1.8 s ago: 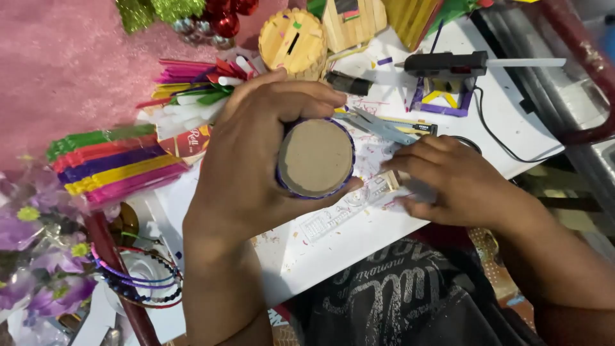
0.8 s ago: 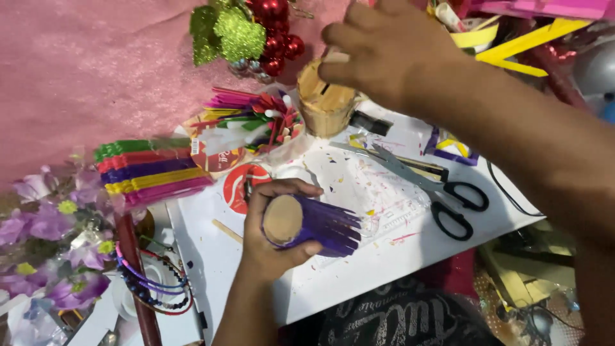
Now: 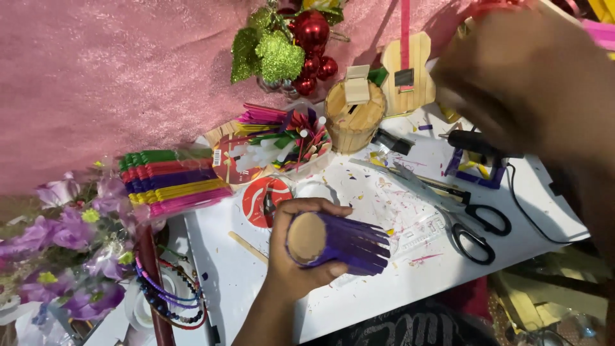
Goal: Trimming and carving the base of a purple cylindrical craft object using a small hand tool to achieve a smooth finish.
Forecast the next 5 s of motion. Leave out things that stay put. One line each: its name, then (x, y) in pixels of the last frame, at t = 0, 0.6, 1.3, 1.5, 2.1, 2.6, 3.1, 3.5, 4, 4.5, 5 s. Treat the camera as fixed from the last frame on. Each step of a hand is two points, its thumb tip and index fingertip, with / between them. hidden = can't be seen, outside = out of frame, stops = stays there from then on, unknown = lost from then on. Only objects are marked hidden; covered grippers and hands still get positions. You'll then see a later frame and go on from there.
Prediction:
purple craft-stick cylinder with cardboard base: (336, 242) (287, 242) (351, 243) (351, 244) (344, 245) (343, 243) (355, 246) (343, 237) (353, 219) (369, 234) (369, 234)
black-handled scissors: (446, 207) (446, 203) (450, 209) (431, 227) (419, 235) stops
yellow utility knife: (419, 180) (419, 180) (419, 180) (419, 180) (409, 175) (427, 185) (434, 211) (396, 185) (386, 188) (380, 217) (401, 195)
left hand: (343, 267)/(317, 212) (297, 275)/(237, 216) (386, 258)/(354, 208) (390, 261)/(351, 213) (367, 264)/(335, 202) (371, 272)/(347, 209) (388, 267)/(354, 215) (374, 261)/(339, 205) (395, 255)/(370, 201) (346, 210)/(341, 204) (278, 202)/(279, 164)
right hand: (449, 82)/(466, 106) (458, 237)/(462, 203) (470, 241)/(471, 204) (455, 261)/(446, 224) (447, 191)/(443, 169) (460, 208)/(468, 190) (449, 227)/(444, 221) (423, 201)/(403, 202) (413, 206)/(393, 162) (405, 225)/(386, 181) (424, 213)/(410, 166)

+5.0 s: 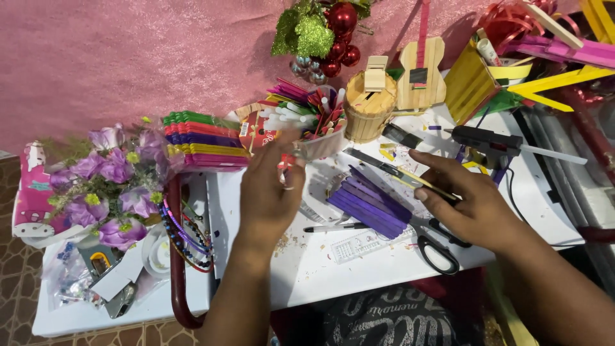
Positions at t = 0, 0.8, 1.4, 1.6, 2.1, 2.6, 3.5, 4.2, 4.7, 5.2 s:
purple craft-stick cylinder with cardboard base: (367, 203) (367, 203) (367, 203) (367, 203) (361, 195) (400, 202) (359, 186) (362, 196) (365, 204) (368, 210)
yellow utility knife: (404, 176) (416, 176) (346, 160) (363, 167) (515, 120) (480, 172) (414, 166) (396, 173) (404, 167) (416, 153)
left hand: (295, 163)/(300, 132) (313, 151)/(329, 160) (335, 157)/(337, 161) (356, 166)/(360, 154) (395, 220)/(410, 204) (402, 232)/(400, 169) (392, 202)/(351, 158) (387, 196)/(364, 164) (395, 213)/(371, 172) (400, 217)/(379, 176)
right hand: (422, 196)/(415, 155) (428, 198)/(426, 154) (591, 171)/(550, 189) (498, 205)/(492, 180) (505, 163)/(500, 150) (430, 205)/(418, 184) (422, 182)/(400, 168) (406, 203)/(407, 186) (413, 203)/(423, 182) (425, 186)/(432, 175)

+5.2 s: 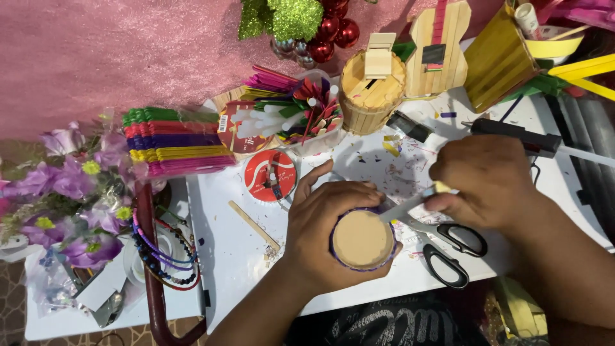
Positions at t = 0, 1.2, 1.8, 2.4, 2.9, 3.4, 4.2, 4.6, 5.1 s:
yellow utility knife: (426, 194) (419, 216) (406, 221) (413, 213) (414, 213) (423, 217) (418, 218) (417, 219) (421, 206)
left hand: (401, 245)/(376, 200) (400, 256)/(373, 200) (399, 244)/(378, 195) (400, 247)/(380, 197) (398, 256)/(365, 197) (395, 259)/(376, 196) (401, 266)/(386, 205) (400, 265)/(387, 208) (399, 274)/(389, 211)
right hand: (432, 208)/(441, 187) (422, 233)/(433, 201) (412, 237)/(430, 205) (419, 229)/(436, 204) (420, 228)/(435, 198) (427, 233)/(439, 208) (423, 233)/(435, 204) (421, 236)/(434, 205) (431, 220)/(443, 192)

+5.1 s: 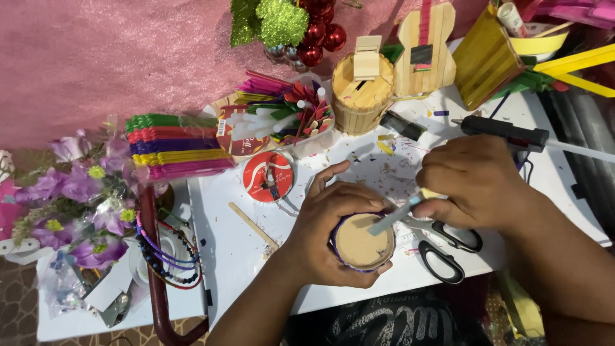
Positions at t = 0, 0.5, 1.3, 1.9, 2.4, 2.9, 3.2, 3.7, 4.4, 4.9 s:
purple craft-stick cylinder with cardboard base: (362, 240) (355, 215) (353, 220) (358, 225) (354, 225) (349, 226) (353, 220) (357, 232) (358, 215) (357, 216)
yellow utility knife: (412, 202) (400, 210) (402, 209) (400, 215) (405, 206) (408, 199) (402, 203) (412, 200) (404, 212) (406, 205)
left hand: (391, 268)/(378, 207) (397, 262)/(359, 180) (387, 239)/(361, 189) (389, 250)/(361, 192) (383, 252)/(358, 194) (376, 254)/(353, 196) (385, 254)/(359, 178) (385, 256)/(374, 199) (377, 240)/(363, 181) (389, 240)/(365, 186)
right hand: (420, 215)/(434, 188) (406, 223)/(418, 195) (405, 222)/(425, 196) (406, 230)/(419, 199) (410, 221)/(426, 194) (413, 210)/(426, 187) (406, 215)/(423, 189) (419, 213)/(426, 193) (413, 224)/(425, 198) (409, 218)/(427, 193)

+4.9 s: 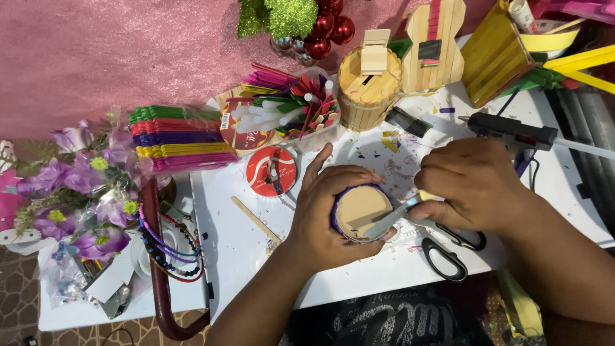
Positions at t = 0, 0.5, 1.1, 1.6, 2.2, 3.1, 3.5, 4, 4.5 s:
purple craft-stick cylinder with cardboard base: (362, 212) (361, 218) (363, 225) (366, 213) (365, 224) (369, 228) (367, 230) (368, 223) (365, 233)
yellow utility knife: (411, 202) (412, 203) (424, 192) (406, 205) (414, 200) (413, 212) (416, 201) (405, 207) (408, 212)
left hand: (393, 237)/(371, 181) (392, 242)/(375, 184) (392, 253)/(379, 192) (396, 247)/(371, 174) (393, 246)/(380, 192) (392, 256)/(371, 197) (393, 263)/(378, 198) (396, 252)/(382, 188) (393, 262)/(377, 197)
right hand: (415, 215)/(433, 191) (416, 215)/(433, 191) (432, 205)/(441, 187) (410, 218)/(423, 192) (418, 216)/(435, 189) (416, 228)/(437, 197) (423, 215)/(437, 189) (408, 221)/(430, 194) (413, 229)/(430, 199)

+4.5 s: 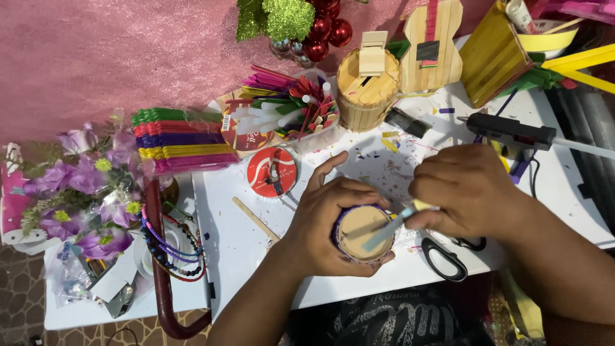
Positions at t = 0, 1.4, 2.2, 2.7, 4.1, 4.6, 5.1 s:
purple craft-stick cylinder with cardboard base: (363, 233) (360, 221) (363, 233) (364, 236) (357, 214) (354, 206) (352, 205)
yellow utility knife: (406, 212) (407, 207) (407, 217) (409, 210) (401, 202) (402, 190) (390, 196)
left hand: (392, 262)/(375, 198) (390, 252)/(374, 185) (395, 262)/(379, 198) (394, 269)/(380, 202) (389, 253)/(360, 177) (372, 247)/(362, 181) (385, 248)/(348, 159)
right hand: (411, 229)/(428, 199) (410, 220)/(426, 194) (410, 233)/(425, 204) (412, 226)/(428, 201) (405, 212)/(420, 192) (406, 198)/(425, 186) (396, 203)/(406, 190)

